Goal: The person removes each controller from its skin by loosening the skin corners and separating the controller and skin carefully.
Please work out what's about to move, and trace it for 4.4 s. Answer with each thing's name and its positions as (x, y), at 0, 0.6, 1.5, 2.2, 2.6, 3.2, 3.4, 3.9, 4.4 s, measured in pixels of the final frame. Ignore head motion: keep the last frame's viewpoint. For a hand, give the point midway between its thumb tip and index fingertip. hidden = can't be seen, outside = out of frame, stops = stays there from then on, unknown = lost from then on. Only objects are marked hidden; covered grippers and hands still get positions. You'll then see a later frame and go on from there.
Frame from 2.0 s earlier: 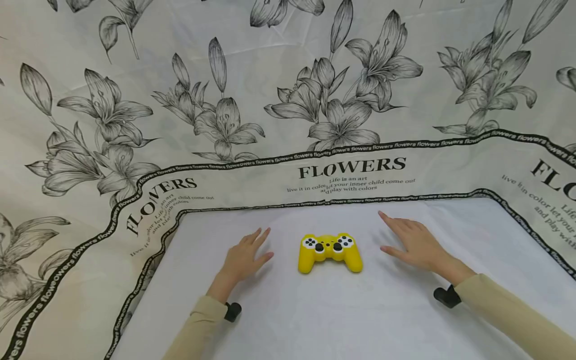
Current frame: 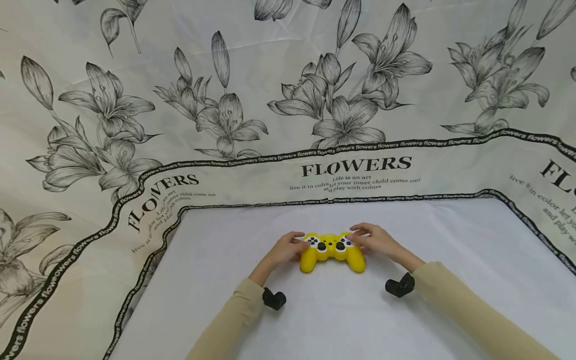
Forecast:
right hand: (357, 232) (361, 239) (361, 241) (361, 245) (362, 245) (361, 244) (360, 246) (362, 248) (365, 244)

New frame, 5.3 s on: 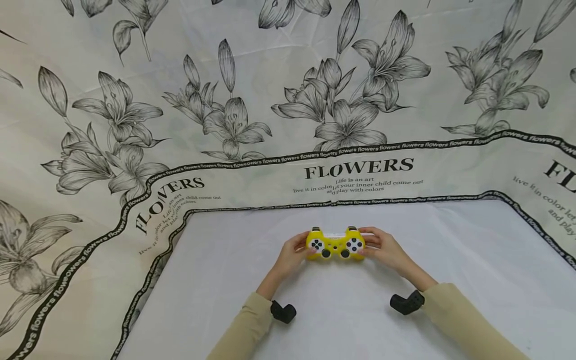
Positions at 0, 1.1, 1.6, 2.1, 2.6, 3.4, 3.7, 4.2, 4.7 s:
right hand: (365, 239) (365, 243) (367, 244) (365, 237) (355, 231) (352, 238) stops

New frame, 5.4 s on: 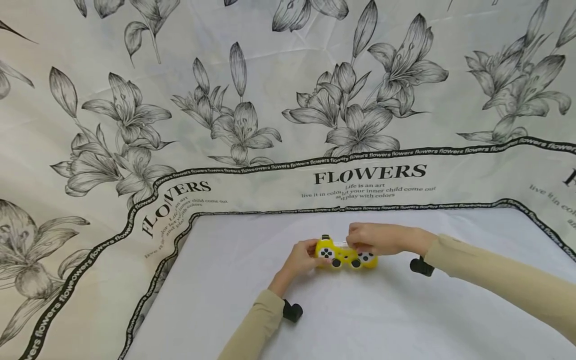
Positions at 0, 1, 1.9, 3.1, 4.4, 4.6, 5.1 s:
right hand: (365, 252) (363, 253) (362, 250) (370, 241) (379, 244) (380, 245) (380, 249)

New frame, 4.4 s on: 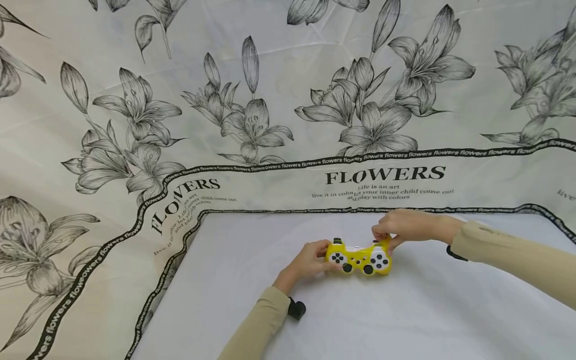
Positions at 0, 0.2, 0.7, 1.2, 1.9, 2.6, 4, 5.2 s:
right hand: (394, 250) (394, 250) (395, 255) (394, 256) (397, 259) (404, 267) stops

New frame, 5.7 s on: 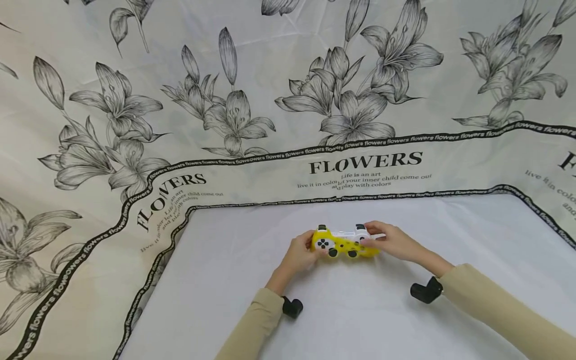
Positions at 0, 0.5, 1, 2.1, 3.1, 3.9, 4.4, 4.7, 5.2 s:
left hand: (333, 242) (332, 240) (333, 240) (329, 241) (350, 238) (344, 246) stops
right hand: (369, 233) (372, 234) (371, 235) (372, 240) stops

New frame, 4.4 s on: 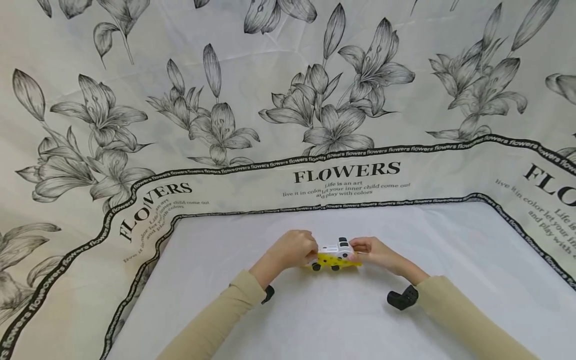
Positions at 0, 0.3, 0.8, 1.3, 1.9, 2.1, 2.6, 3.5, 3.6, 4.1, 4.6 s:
left hand: (326, 253) (325, 252) (326, 253) (326, 254) (328, 259) (328, 261) (328, 262) (315, 254) (315, 255) (314, 254) (311, 252)

